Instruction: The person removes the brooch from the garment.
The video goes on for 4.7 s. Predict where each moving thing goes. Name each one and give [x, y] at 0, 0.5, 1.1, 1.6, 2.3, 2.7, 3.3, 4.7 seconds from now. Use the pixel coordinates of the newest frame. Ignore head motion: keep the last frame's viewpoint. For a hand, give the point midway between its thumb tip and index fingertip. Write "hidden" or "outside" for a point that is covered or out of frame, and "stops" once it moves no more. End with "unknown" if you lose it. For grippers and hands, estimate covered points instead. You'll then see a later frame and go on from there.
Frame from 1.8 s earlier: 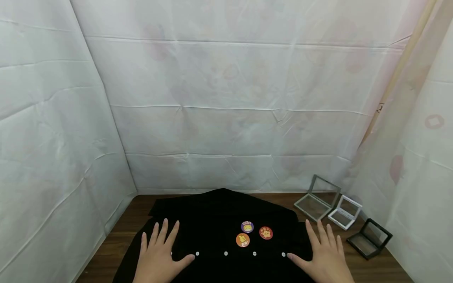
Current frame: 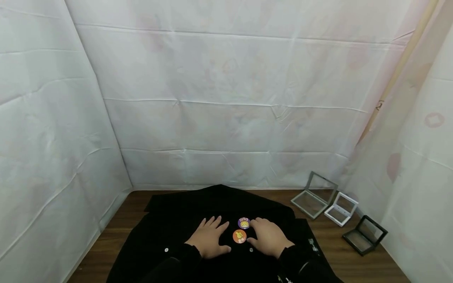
orange round brooch: [239, 236] [239, 236] [239, 236] [239, 234] [241, 227] stops
left hand: [229, 239] [225, 242] [226, 242] [228, 241] [238, 238] stops
right hand: [247, 237] [245, 241] [243, 243] [243, 240] [241, 234] [243, 231] [243, 235] [238, 244]

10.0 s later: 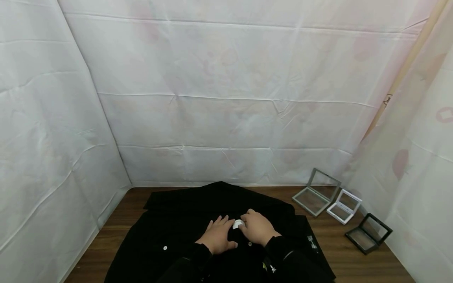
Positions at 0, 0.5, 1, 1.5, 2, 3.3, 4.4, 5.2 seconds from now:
orange round brooch: [239, 225] [238, 224] [239, 225] [239, 225] [235, 226] [234, 227] [235, 234] [234, 248]
left hand: [235, 235] [232, 234] [232, 235] [232, 234] [232, 235] [231, 235] [225, 235] [229, 244]
right hand: [239, 226] [237, 224] [239, 226] [240, 228] [236, 228] [234, 229] [236, 235] [232, 251]

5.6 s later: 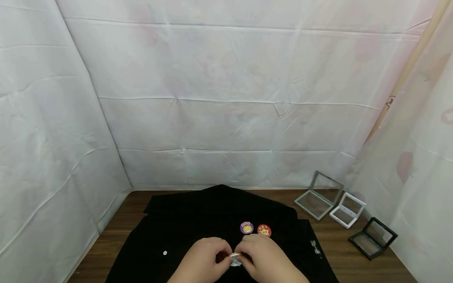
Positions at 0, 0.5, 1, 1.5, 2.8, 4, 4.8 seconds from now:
orange round brooch: [236, 259] [235, 258] [230, 237] [235, 238] stops
left hand: [233, 262] [232, 260] [225, 238] [228, 242] [231, 245] stops
right hand: [234, 262] [233, 260] [232, 244] [235, 240] [236, 242] [236, 241] [233, 246]

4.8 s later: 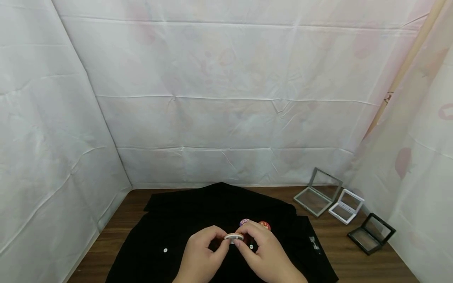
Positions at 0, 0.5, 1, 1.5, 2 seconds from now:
orange round brooch: [234, 237] [239, 247] [242, 252] [256, 252] [286, 215]
left hand: [229, 242] [236, 246] [236, 249] [227, 254] [212, 254]
right hand: [232, 242] [235, 250] [234, 258] [249, 259] [282, 218]

